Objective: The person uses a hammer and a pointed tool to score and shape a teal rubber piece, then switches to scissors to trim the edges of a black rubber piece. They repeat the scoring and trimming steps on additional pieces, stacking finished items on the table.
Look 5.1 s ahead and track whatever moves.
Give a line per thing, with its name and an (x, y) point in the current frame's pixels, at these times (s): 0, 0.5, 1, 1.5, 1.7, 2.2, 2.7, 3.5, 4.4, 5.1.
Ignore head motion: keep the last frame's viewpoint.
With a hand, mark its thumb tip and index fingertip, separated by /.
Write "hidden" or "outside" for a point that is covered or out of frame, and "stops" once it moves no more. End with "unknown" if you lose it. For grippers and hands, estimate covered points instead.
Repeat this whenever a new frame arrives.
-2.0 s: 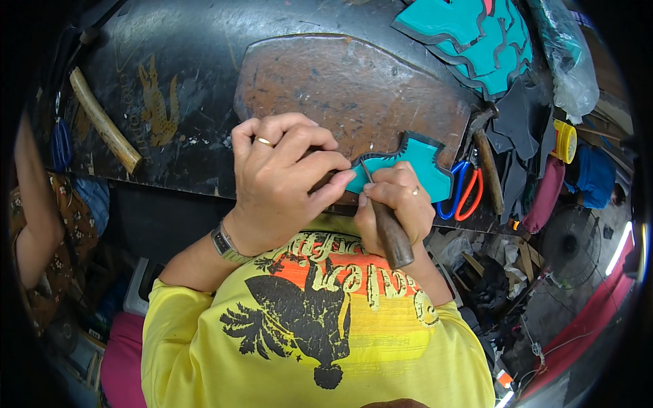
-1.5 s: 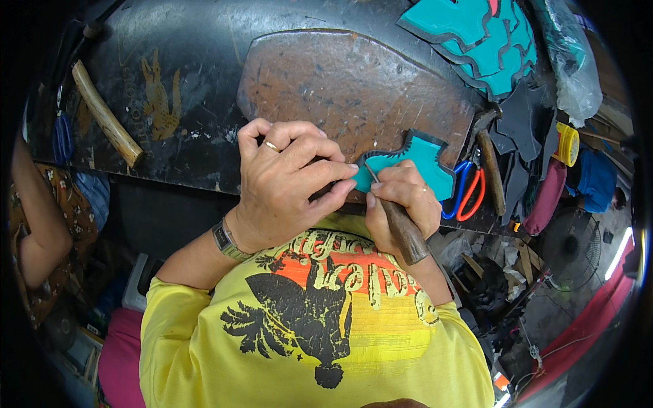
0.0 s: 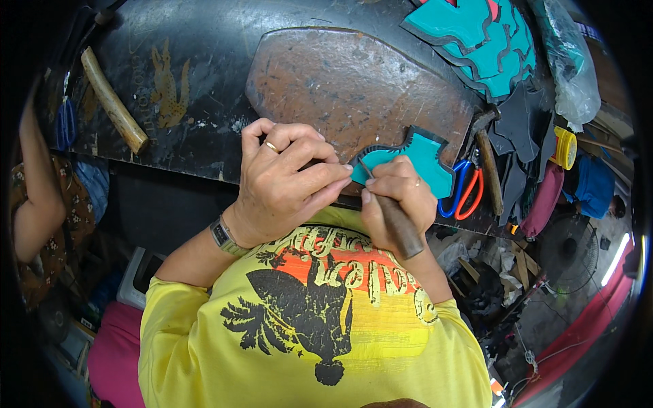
wooden-handled awl: (394, 217) (388, 223) (395, 222) (392, 222) (389, 209) (478, 172) (498, 173) (460, 208) (485, 208) (460, 208)
teal and black rubber piece with folded edge: (413, 161) (411, 161) (411, 161) (411, 160) (413, 160) (412, 152) (399, 139) (406, 143) (414, 147) (402, 135)
claw hammer: (487, 158) (487, 158) (487, 158) (487, 158) (487, 158) (477, 141) (501, 136) (452, 162) (493, 163) (456, 151)
bunch of teal rubber pieces with black borders: hidden hidden hidden hidden hidden (483, 68) (483, 68) (464, 101) (477, 91) (477, 91)
left hand: (337, 180)/(342, 173) (332, 183)/(334, 176) (327, 186)/(335, 179) (324, 187)/(332, 177) (322, 183)/(330, 174) (363, 161)/(380, 152) (345, 189)/(369, 165) (357, 186)/(373, 165) (426, 114)/(441, 92) (346, 202)/(380, 167)
right hand: (364, 189)/(369, 186) (358, 190)/(363, 189) (362, 196)/(368, 192) (357, 199)/(362, 194) (353, 193)/(359, 189) (465, 162)/(488, 153) (491, 149)/(508, 139) (441, 183)/(462, 164) (468, 180)/(484, 169) (430, 179)/(454, 155)

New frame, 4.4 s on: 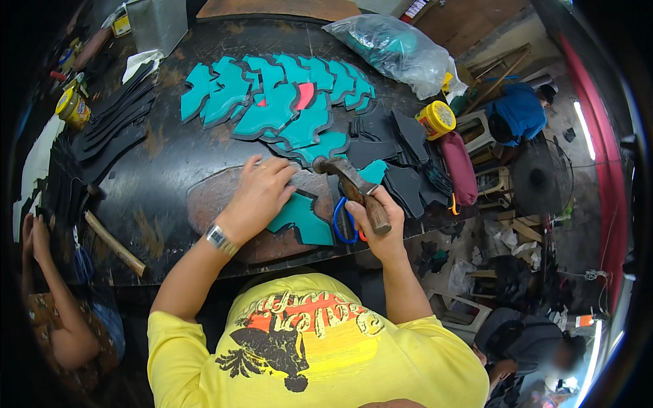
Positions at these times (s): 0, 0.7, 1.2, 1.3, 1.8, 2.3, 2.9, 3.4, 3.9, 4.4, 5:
wooden-handled awl: (375, 214) (353, 228) (313, 235) (307, 232) (303, 241) (327, 223) (352, 230) (379, 209) (364, 227) (377, 251) (356, 249)
teal and black rubber piece with folded edge: (299, 212) (294, 211) (281, 211) (280, 213) (280, 214) (296, 214) (301, 215) (298, 217) (270, 189) (279, 197) (278, 199)
claw hammer: (350, 184) (319, 196) (285, 201) (279, 204) (272, 208) (300, 185) (326, 194) (355, 174) (343, 191) (348, 203) (328, 206)
left hand: (293, 189)/(293, 170) (285, 273)/(286, 237) (286, 274)/(286, 237) (286, 273)/(287, 236) (288, 273)/(289, 238) (288, 263)/(289, 228) (291, 260)/(291, 224) (316, 250)/(323, 219) (275, 166)/(273, 132) (272, 195)/(281, 165) (272, 189)/(281, 162)
right hand: (346, 207)/(354, 192) (321, 225)/(323, 199) (290, 221)/(284, 192) (289, 223)/(284, 196) (283, 225)/(276, 198) (297, 212)/(300, 188) (325, 220)/(331, 202) (347, 201)/(354, 184) (336, 218)/(344, 189) (335, 235)/(344, 202) (327, 236)/(327, 208)

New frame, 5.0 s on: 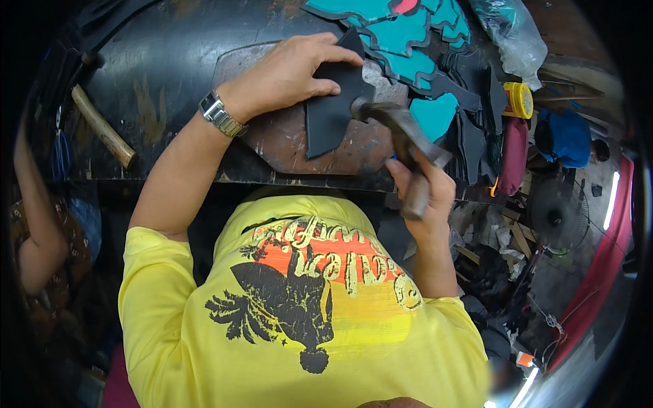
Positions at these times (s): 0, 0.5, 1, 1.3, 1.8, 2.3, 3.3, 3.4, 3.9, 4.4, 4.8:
wooden-handled awl: (416, 196) (381, 224) (397, 212) (408, 200) (429, 193) (373, 129) (387, 162) (409, 158) (447, 203) (402, 188) (452, 212)
teal and black rubber piece with folded edge: (337, 99) (339, 99) (340, 99) (342, 98) (345, 121) (342, 114) (343, 123) (344, 119) (343, 118) (342, 121) (248, 20)
claw hammer: (403, 133) (361, 174) (382, 165) (400, 141) (416, 133) (364, 81) (380, 115) (403, 108) (442, 160) (389, 144) (447, 184)
left hand: (336, 86)/(362, 58) (336, 86)/(363, 58) (336, 86)/(363, 56) (333, 87)/(345, 59) (323, 117)/(322, 101) (317, 134)/(333, 114) (322, 147)/(332, 123) (323, 146)/(333, 119) (335, 129)/(353, 87) (314, 115)/(330, 86) (214, 10)/outside
right hand: (386, 167)/(403, 135) (358, 199)/(360, 160) (377, 188)/(384, 153) (386, 167)/(403, 134) (402, 166)/(419, 137) (359, 112)/(370, 79) (377, 143)/(385, 118) (394, 138)/(407, 117) (425, 178)/(438, 160) (389, 176)/(403, 156) (445, 198)/(458, 186)

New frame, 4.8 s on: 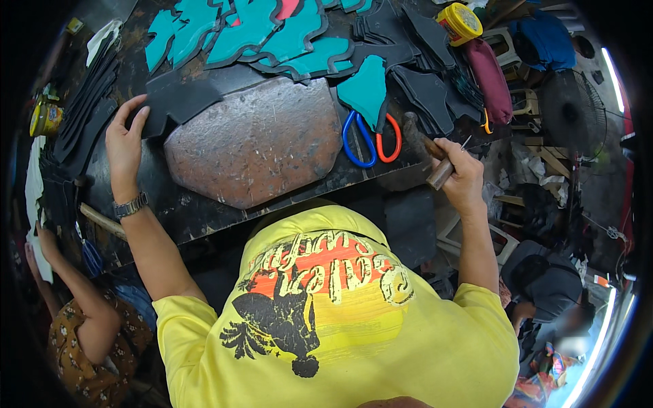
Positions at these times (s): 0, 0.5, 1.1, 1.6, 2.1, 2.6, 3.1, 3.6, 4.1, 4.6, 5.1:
wooden-handled awl: (444, 170) (428, 160) (382, 118) (474, 89) (448, 80) (395, 46) (462, 89) (394, 86) (482, 111) (440, 118) (437, 121)
teal and black rubber piece with folded edge: (178, 100) (157, 113) stops
claw hammer: (426, 145) (414, 138) (421, 142) (428, 145) stops
red and blue handled scissors: (370, 133) (370, 133) (370, 133) (370, 133) (370, 133) (370, 133) (370, 133) (370, 133) (370, 133) (372, 120) (373, 127)
teal and black rubber piece: (365, 91) (365, 91) (373, 86) (436, 86) (426, 72) (397, 64) (390, 48) hidden hidden hidden hidden
bunch of black rubber pieces: (382, 41) (382, 41) (382, 41) (382, 41) (382, 41) (382, 41) (411, 64) (374, 76) (388, 28) stops
left hand: (147, 108)/(144, 95) (333, 140)/(343, 111) (351, 131)/(364, 73) (347, 119)/(360, 71) (352, 123)/(361, 108) (351, 118)/(358, 104) (360, 75)/(368, 72) (366, 69)/(371, 70) (380, 18)/outside (360, 174)/(368, 150) (377, 186)/(375, 176)
right hand: (431, 160)/(437, 141) (428, 149)/(429, 131) (384, 101)/(369, 89) (451, 77)/(456, 61) (444, 77)/(434, 53) (407, 46)/(390, 31) (452, 76)/(452, 60) (391, 69)/(399, 59) (443, 89)/(450, 80) (407, 107)/(415, 94) (413, 97)/(419, 94)

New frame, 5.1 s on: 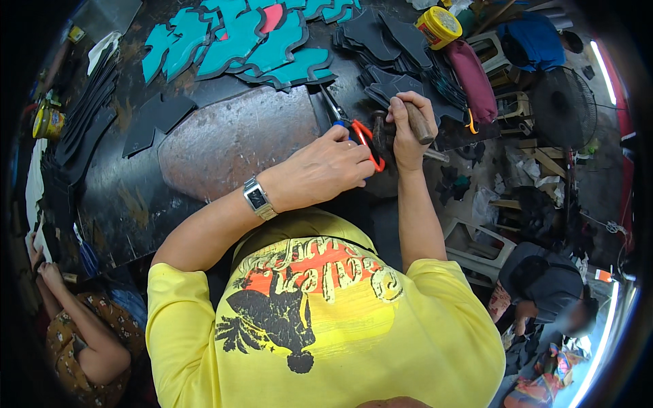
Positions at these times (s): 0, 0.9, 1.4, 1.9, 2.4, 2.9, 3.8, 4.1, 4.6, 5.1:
wooden-handled awl: (416, 121) (329, 100) stops
red and blue handled scissors: (349, 129) (284, 151) (282, 160) (303, 87) (290, 104) (311, 61) (279, 31) (275, 76) (306, 152) (301, 185)
teal and black rubber piece with flat edge: (232, 41) (232, 41) (232, 41) (239, 40) (225, 28) (205, 48) (230, 107) (237, 105) (213, 116) (235, 123)
left hand: (358, 187)/(356, 178) (302, 241)/(294, 239) (327, 223)/(342, 219) (240, 71)/(229, 35) (218, 43)/(215, 36) (189, 71)/(186, 66) (193, 106)/(195, 99) (171, 111)/(200, 91) (237, 131)/(243, 119) (248, 134)/(257, 129)
right hand: (392, 100)/(398, 97) (313, 151)/(320, 138) (317, 182)/(301, 157) (313, 83)/(292, 98) (299, 89)/(279, 110) (298, 70)/(306, 66) (268, 47)/(270, 34) (269, 109)/(276, 74) (323, 162)/(312, 148) (319, 199)/(317, 195)

